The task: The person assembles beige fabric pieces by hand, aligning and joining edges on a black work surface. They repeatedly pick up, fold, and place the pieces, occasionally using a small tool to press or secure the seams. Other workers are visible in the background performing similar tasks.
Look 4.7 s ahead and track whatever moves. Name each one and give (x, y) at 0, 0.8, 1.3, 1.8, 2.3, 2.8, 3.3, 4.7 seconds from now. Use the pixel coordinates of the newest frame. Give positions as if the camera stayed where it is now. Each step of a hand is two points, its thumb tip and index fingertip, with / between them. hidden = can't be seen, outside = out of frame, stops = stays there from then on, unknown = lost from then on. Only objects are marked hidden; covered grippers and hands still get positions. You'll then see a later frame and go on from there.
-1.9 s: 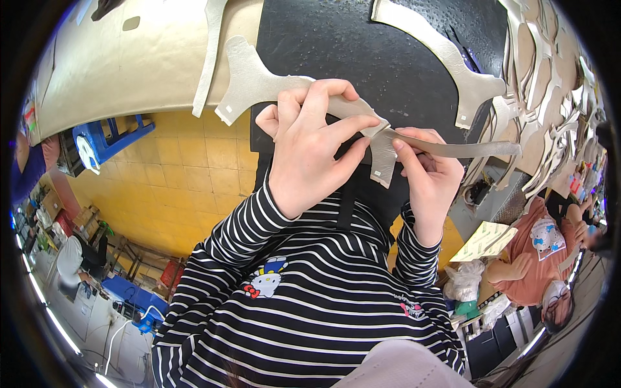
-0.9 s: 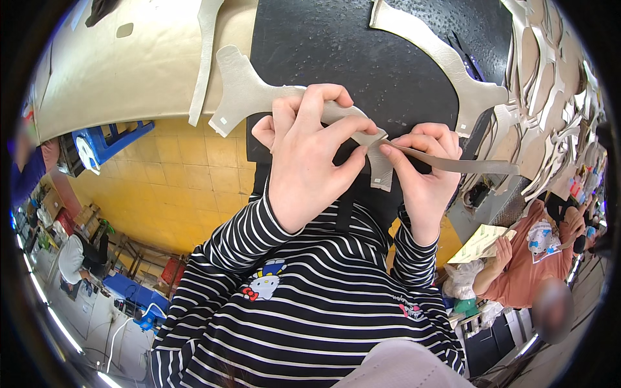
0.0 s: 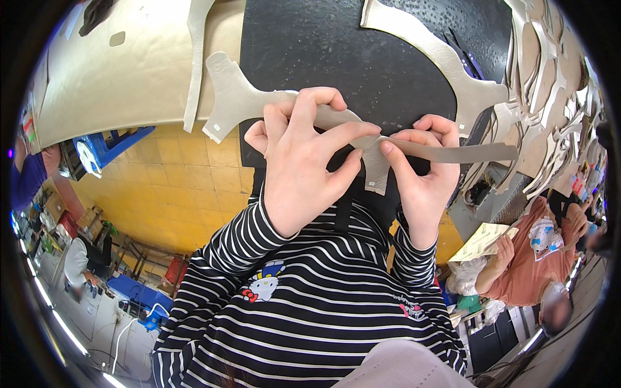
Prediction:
wide curved beige piece: (282, 96) (281, 94) (297, 98) (299, 105) (301, 91) (300, 93) (295, 92) (215, 102)
narrow beige strap piece: (437, 154) (438, 140) (440, 133) (378, 202) (421, 144) (447, 132) (447, 133) (341, 24)
wooden-handled hammer: hidden hidden outside outside hidden (418, 134) (440, 191) (508, 89)
right hand: (386, 147)/(396, 138) (382, 143)/(420, 107) (499, 63)/(511, 43) outside outside (442, 134)/(414, 102) (421, 214)/(437, 188) (494, 124)/(514, 94)

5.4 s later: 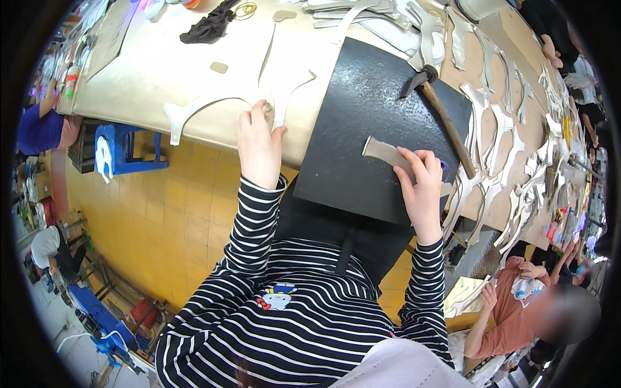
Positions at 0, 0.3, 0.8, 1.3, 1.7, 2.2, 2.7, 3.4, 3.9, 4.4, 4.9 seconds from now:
wide curved beige piece: (400, 159) (411, 155) (393, 181) (396, 182) (376, 169) (390, 176) stops
narrow beige strap piece: (281, 105) (276, 108) (343, 136) (350, 122) (339, 142) (339, 143) (338, 142) (338, 138) (338, 137) (339, 135) (338, 130)
left hand: (281, 124)/(263, 105) (263, 127)/(267, 116) (342, 114)/(338, 123) (340, 167)/(333, 146) (337, 179)/(333, 164) (337, 173)/(331, 162) (337, 171)/(329, 160) (336, 171)/(327, 160) (336, 171)/(327, 159) (335, 170)/(327, 158) (338, 166)/(330, 157)
right hand: (400, 168)/(404, 149) (410, 159)/(413, 142) (376, 175)/(376, 158) (352, 167)/(350, 156) (366, 190)/(360, 177) (367, 205)/(355, 180) (366, 205)/(354, 182) (364, 202)/(350, 184) stops

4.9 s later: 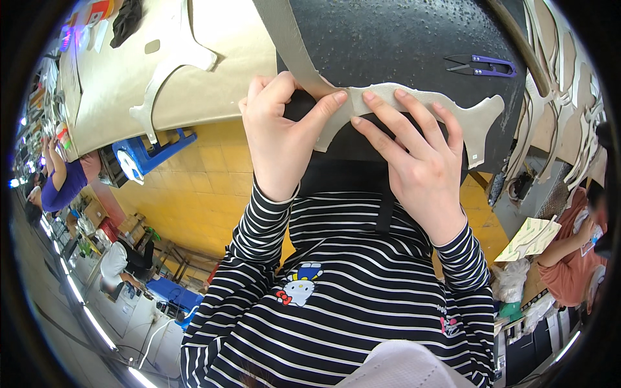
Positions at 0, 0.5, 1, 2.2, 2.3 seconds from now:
narrow beige strap piece: (294, 53) (293, 52) (301, 86) (318, 125) (319, 125)

